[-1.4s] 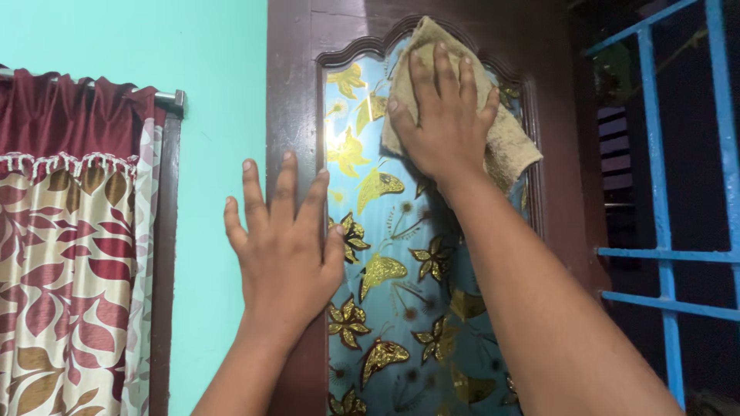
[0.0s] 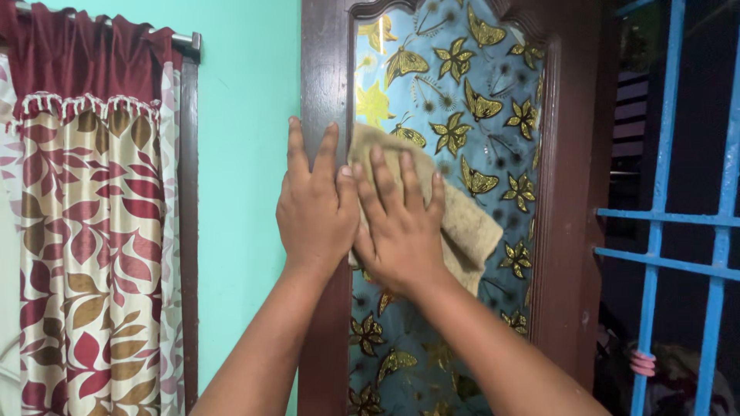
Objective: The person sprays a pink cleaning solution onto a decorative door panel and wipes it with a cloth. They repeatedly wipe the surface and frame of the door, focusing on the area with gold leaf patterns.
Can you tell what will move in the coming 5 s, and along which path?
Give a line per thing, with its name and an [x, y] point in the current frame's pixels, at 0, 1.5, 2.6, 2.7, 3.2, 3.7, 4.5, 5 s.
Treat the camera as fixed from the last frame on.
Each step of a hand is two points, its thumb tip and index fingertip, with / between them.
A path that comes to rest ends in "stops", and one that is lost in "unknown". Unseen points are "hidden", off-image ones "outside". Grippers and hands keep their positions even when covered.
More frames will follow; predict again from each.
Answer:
beige cleaning cloth: [419, 210] [523, 131] [434, 228] [445, 204] [514, 158] [510, 262] [428, 175] [520, 158]
left hand: [345, 173]/[333, 127] [357, 192]/[335, 141] [353, 202]/[338, 150] [353, 201]/[339, 151] [351, 201]/[339, 157] [348, 239]/[301, 190] [336, 237]/[293, 199] [336, 235]/[296, 205]
right hand: [360, 222]/[360, 166] [469, 126]/[489, 75] [369, 253]/[374, 192] [376, 223]/[385, 161] [455, 149]/[485, 100] [452, 256]/[482, 208] [374, 192]/[367, 134] [467, 158]/[482, 105]

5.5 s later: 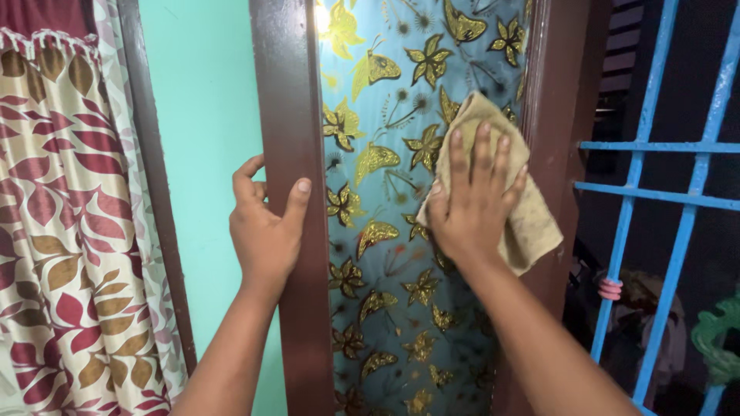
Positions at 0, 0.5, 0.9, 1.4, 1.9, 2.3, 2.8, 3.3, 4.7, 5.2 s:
beige cleaning cloth: [490, 185] [387, 251] [386, 311] [431, 236] [480, 222] [473, 319] [460, 280] [387, 267] [444, 273] [476, 308]
left hand: [306, 181]/[263, 159] [300, 214]/[275, 202] [300, 235]/[267, 215] [330, 268]/[280, 215] [329, 287]/[276, 241] [333, 308]/[272, 264] [327, 323]/[267, 283] [320, 329]/[269, 294] [314, 361]/[269, 331] [316, 361]/[272, 330]
right hand: [440, 185]/[457, 130] [335, 270]/[331, 216] [340, 332]/[334, 281] [373, 258]/[381, 201] [431, 225]/[461, 178] [424, 326]/[449, 283] [409, 300]/[416, 253] [341, 284]/[337, 238] [393, 285]/[410, 237] [431, 310]/[458, 269]

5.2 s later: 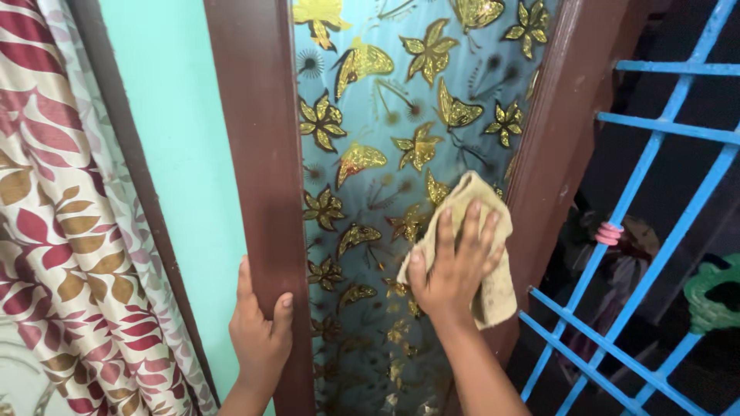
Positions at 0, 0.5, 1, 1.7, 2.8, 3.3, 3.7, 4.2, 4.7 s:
beige cleaning cloth: [462, 250] [441, 320] [389, 277] [366, 354] [457, 240] [443, 312] [379, 299] [355, 359] [367, 367]
right hand: [415, 249]/[448, 208] [399, 320]/[424, 286] [340, 283]/[361, 240] [330, 375]/[315, 346] [415, 234]/[447, 194] [408, 310]/[434, 276] [337, 306]/[348, 264] [313, 374]/[316, 336] [326, 384]/[321, 346]

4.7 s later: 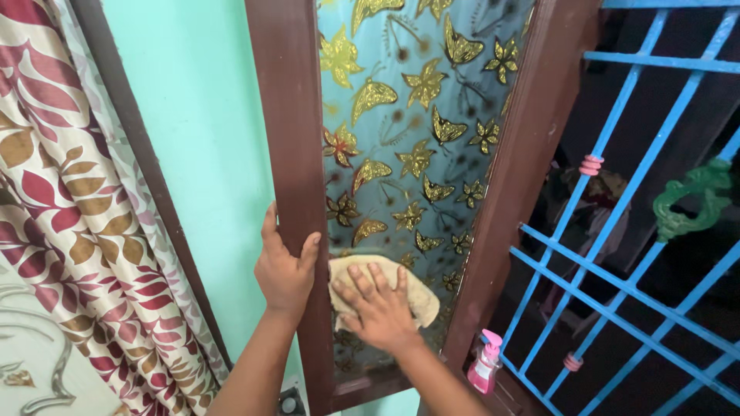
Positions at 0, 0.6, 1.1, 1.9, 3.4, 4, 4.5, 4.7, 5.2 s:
beige cleaning cloth: [380, 295] [450, 231] [440, 289] [413, 220] [334, 337] [350, 369] [365, 400] [382, 403] [431, 336]
left hand: [319, 234]/[271, 205] [325, 233]/[269, 203] [319, 249]/[286, 242] [313, 287]/[294, 277] outside/[266, 402] outside/[288, 407] [339, 370]/[356, 370] [358, 358]/[371, 375] [312, 306]/[280, 286]
right hand: [344, 312]/[337, 280] [414, 234]/[437, 199] [407, 293]/[423, 262] [377, 227]/[386, 189] [290, 355]/[301, 320] [342, 380]/[329, 369] [380, 408]/[361, 363] [385, 393]/[380, 363] [452, 301]/[461, 292]

